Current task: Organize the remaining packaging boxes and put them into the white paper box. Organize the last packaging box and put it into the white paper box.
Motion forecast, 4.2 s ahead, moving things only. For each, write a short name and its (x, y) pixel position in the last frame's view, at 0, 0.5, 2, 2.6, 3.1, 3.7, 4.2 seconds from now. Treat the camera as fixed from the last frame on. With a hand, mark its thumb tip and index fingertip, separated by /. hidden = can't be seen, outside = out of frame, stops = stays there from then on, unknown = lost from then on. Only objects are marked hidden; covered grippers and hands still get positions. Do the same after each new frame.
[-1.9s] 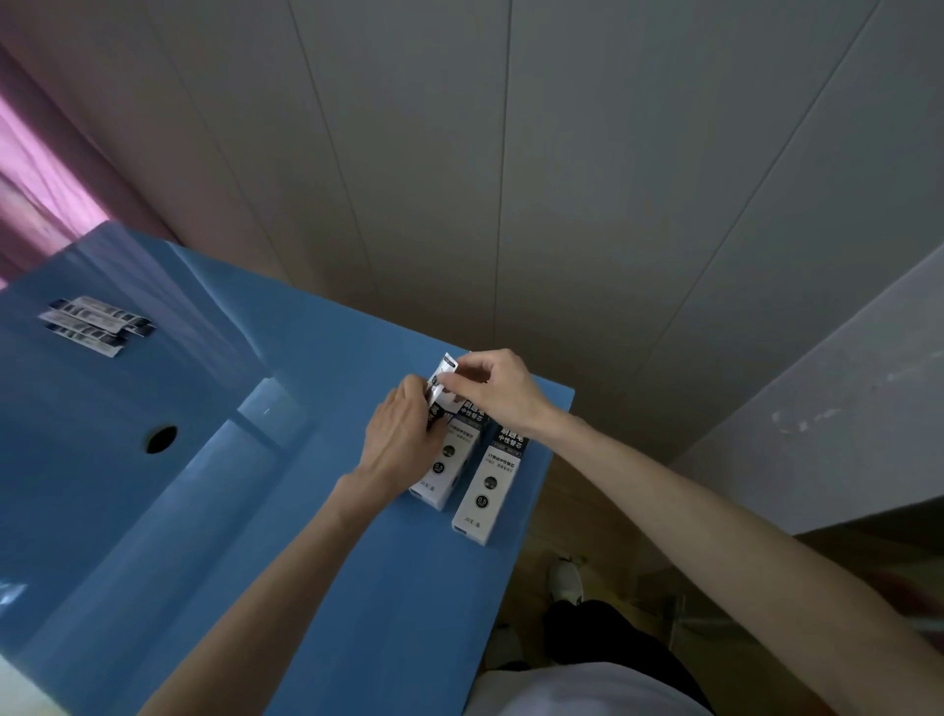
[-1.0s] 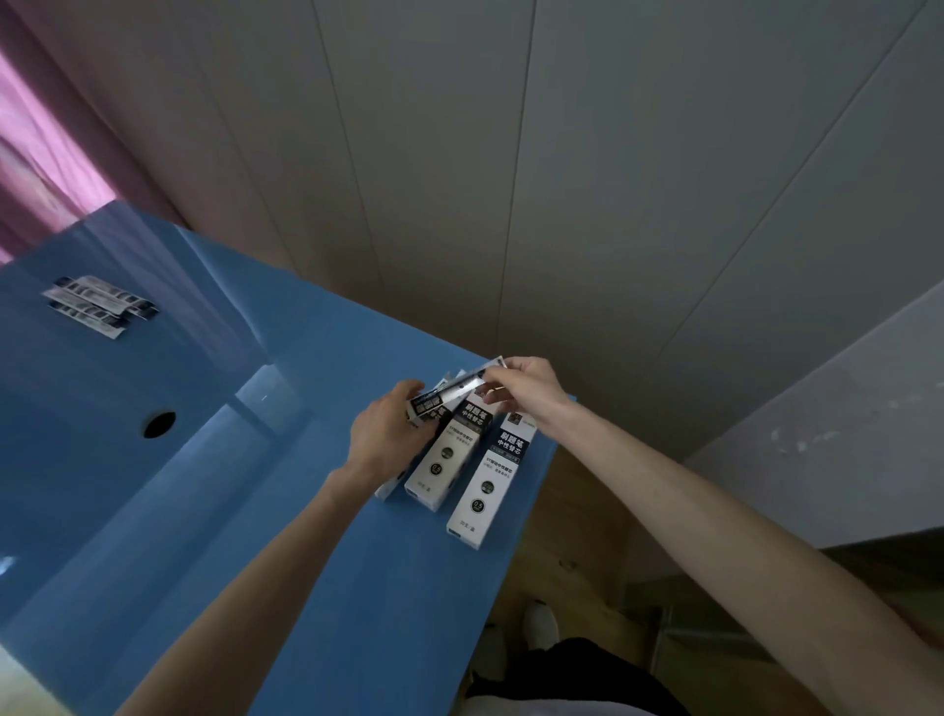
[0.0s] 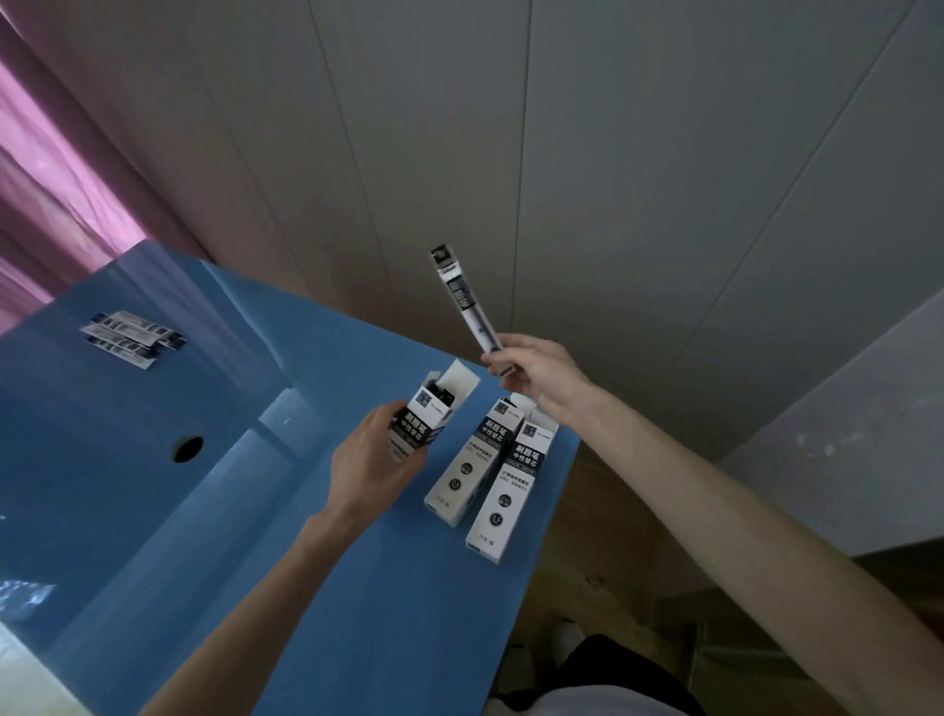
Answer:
white paper refill box: (419, 419) (429, 420) (433, 419) (458, 422) (450, 442) stops
left hand: (423, 443)/(409, 406) (442, 441)/(424, 405) (444, 433)/(427, 397) (470, 455)/(443, 413) (471, 482)/(426, 430) (238, 510)/(211, 470) outside
right hand: (489, 363)/(488, 342) (452, 362)/(460, 356) (460, 396)/(457, 380) (503, 435)/(524, 406) (500, 442)/(517, 404) (320, 495)/(341, 442) (162, 525)/(201, 470)

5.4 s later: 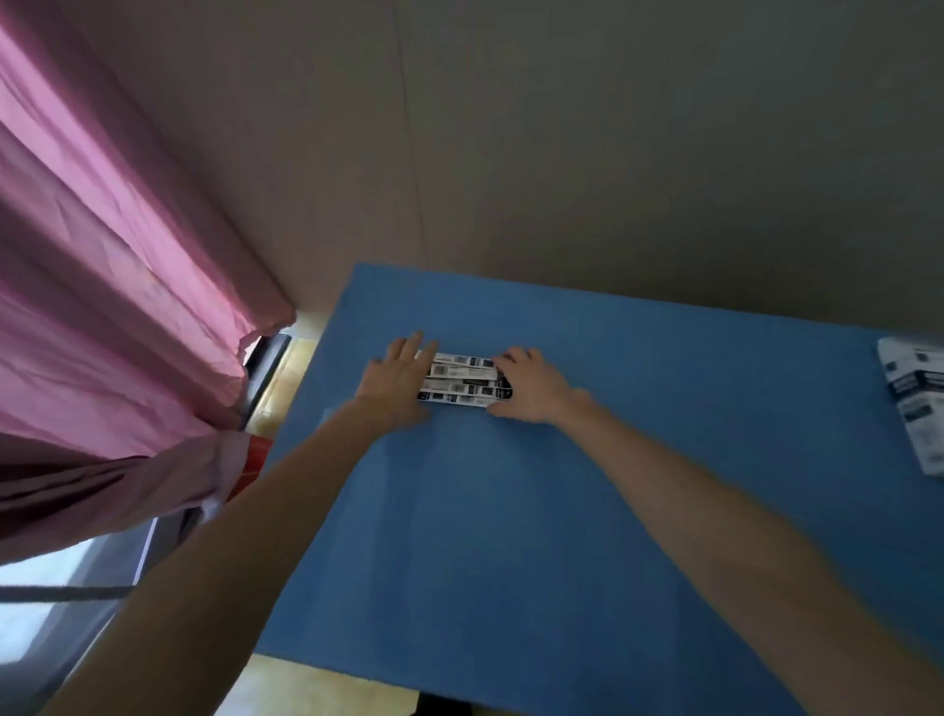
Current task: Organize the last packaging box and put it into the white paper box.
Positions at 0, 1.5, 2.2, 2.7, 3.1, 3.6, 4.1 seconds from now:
bunch of pen refill packets: (462, 381) (874, 632) outside outside outside outside outside
left hand: (428, 415)/(431, 341) (909, 651)/(860, 677) outside outside outside outside outside
right hand: (488, 410)/(493, 362) outside outside outside outside outside outside

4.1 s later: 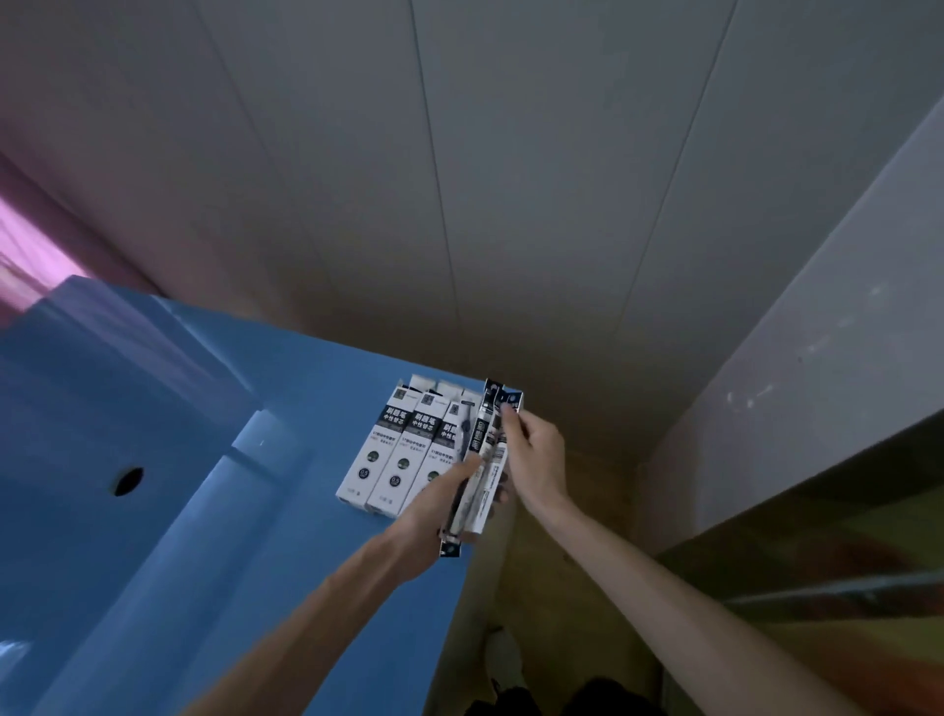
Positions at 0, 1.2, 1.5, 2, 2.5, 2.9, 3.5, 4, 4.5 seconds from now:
white paper refill box: (440, 456) (456, 443) (453, 435) (464, 441) (466, 444) (460, 439) (453, 439) (456, 438) (460, 443)
bunch of pen refill packets: (484, 458) (505, 374) (522, 369) (528, 374) (526, 351) (520, 328) (493, 359) (476, 377) (518, 331)
left hand: (479, 453)/(507, 486) (456, 441)/(438, 444) (456, 455)/(446, 441) (470, 467)/(455, 445) (473, 459)/(445, 420) (467, 459)/(440, 423) (461, 461)/(438, 427) (462, 458)/(436, 423) (468, 468)/(446, 439)
right hand: (500, 408)/(501, 448) (539, 347)/(537, 349) (553, 344)/(551, 347) (556, 351)/(553, 352) (538, 318)/(536, 330) (525, 287)/(532, 317) (494, 338)/(500, 352) (472, 362)/(485, 392) (525, 276)/(507, 283)

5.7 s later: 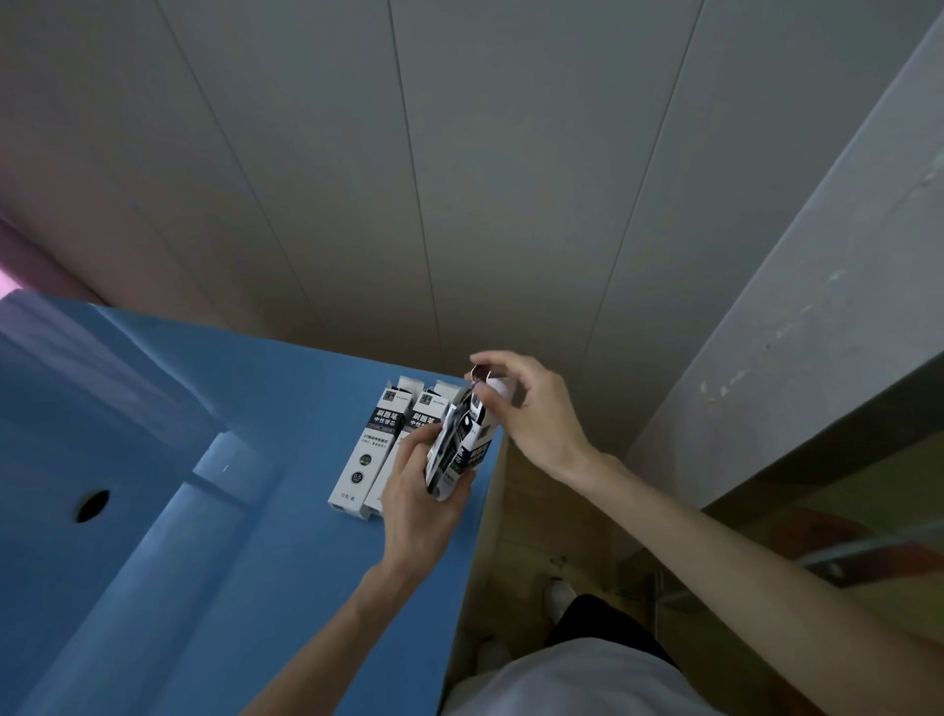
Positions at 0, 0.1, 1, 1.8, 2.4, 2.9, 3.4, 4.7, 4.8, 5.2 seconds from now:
white paper refill box: (466, 443) (466, 444) (459, 442) (430, 487) (433, 485) (433, 485) (457, 451) (442, 432) stops
bunch of pen refill packets: (476, 387) (475, 391) (450, 420) (401, 428) (423, 427) (469, 385) (540, 363) (496, 340) (493, 344) (474, 334)
slim pen refill packet: hidden hidden hidden (387, 407) (400, 422) (394, 403) (458, 416) (468, 453) stops
left hand: (474, 470)/(451, 442) (473, 470)/(450, 442) (466, 463)/(443, 438) (403, 425)/(417, 449) (430, 434)/(451, 444) (408, 421)/(426, 449) (467, 461)/(442, 437) (458, 461)/(428, 410) stops
right hand: (475, 382)/(473, 359) (474, 390)/(473, 365) (475, 397)/(473, 390) (453, 462)/(457, 406) (437, 398)/(435, 396) (489, 356)/(486, 363) (570, 342)/(566, 347) (519, 293)/(512, 302) (511, 300)/(504, 304) (487, 294)/(480, 303)

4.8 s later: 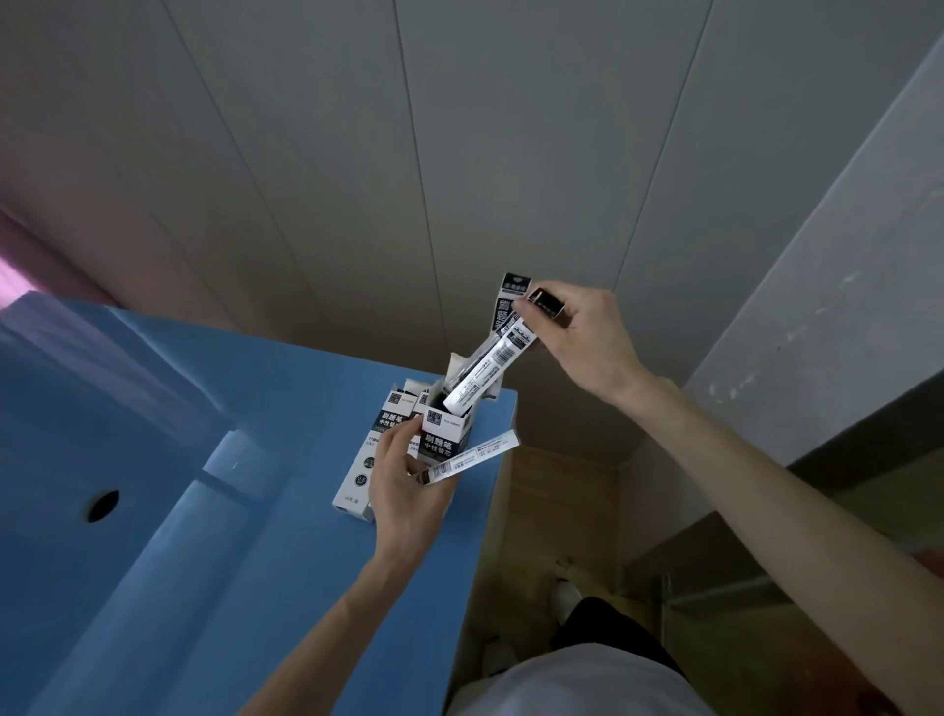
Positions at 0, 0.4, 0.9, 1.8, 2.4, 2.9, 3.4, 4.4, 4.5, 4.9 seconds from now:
white paper refill box: (441, 437) (441, 438) (432, 441) (462, 446) (458, 443) (457, 441) (452, 441) (464, 449) (463, 449) (452, 449)
bunch of pen refill packets: (497, 348) (479, 339) (475, 353) (502, 341) (499, 361) (484, 371) (476, 392) (478, 406) (478, 397) (464, 411)
slim pen refill packet: (469, 459) (471, 458) (465, 461) (490, 470) (488, 467) (488, 467) (485, 465) (495, 477) (492, 476) (479, 476)
left hand: (459, 467)/(430, 418) (458, 467)/(432, 420) (451, 472)/(425, 424) (473, 478)/(450, 424) (470, 476)/(447, 423) (468, 477)/(448, 422) (466, 475)/(445, 421) (477, 484)/(455, 434) (475, 484)/(450, 434) (468, 483)/(446, 434)
right hand: (516, 305)/(509, 308) (491, 299)/(484, 308) (487, 318)/(481, 317) (484, 342)/(490, 350) (453, 386)/(480, 393) (453, 364)/(466, 393) (475, 345)/(466, 347) (475, 406)/(476, 417) (473, 402)/(473, 414) (467, 424)/(457, 424)

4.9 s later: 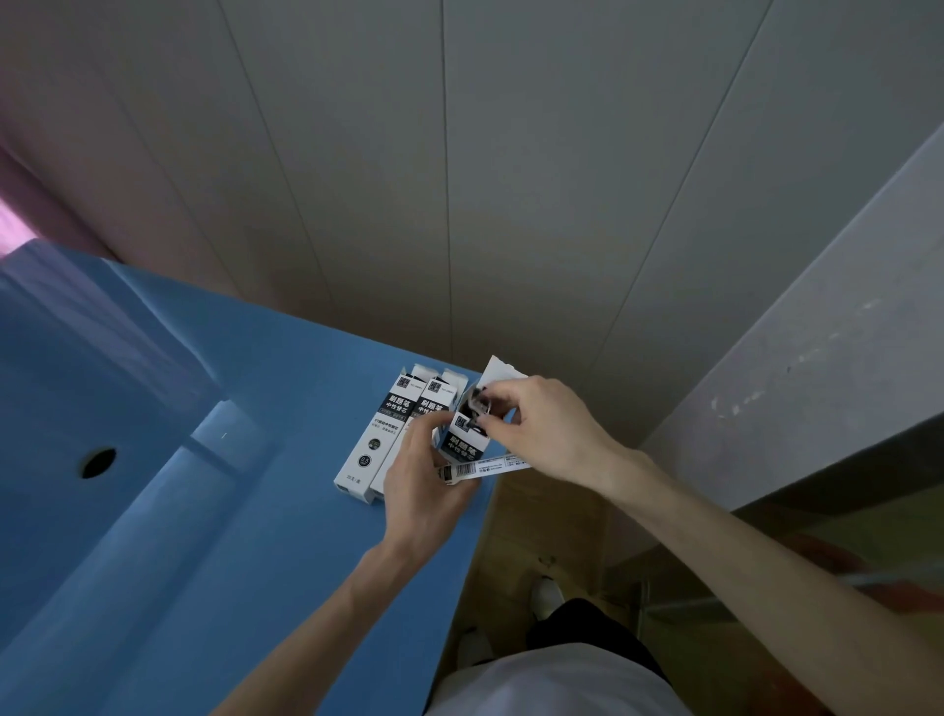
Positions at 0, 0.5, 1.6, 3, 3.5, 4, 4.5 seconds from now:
white paper refill box: (465, 438) (464, 433) (461, 416) (469, 422) (471, 417) (470, 405) (471, 404)
bunch of pen refill packets: (479, 402) (486, 397) (486, 362) hidden hidden hidden hidden
slim pen refill packet: (487, 468) (493, 461) (486, 430) (538, 333) (525, 328) (502, 322) (500, 308)
left hand: (475, 474)/(458, 423) (472, 469)/(456, 419) (485, 431)/(448, 394) (494, 429)/(464, 382) (485, 426)/(463, 389) (485, 414)/(463, 381) (485, 424)/(458, 381)
right hand: (481, 414)/(470, 414) (485, 405)/(474, 397) (482, 381)/(484, 373) (511, 370)/(515, 369) (502, 371)/(502, 375) (496, 354)/(501, 373) (485, 325)/(498, 347)

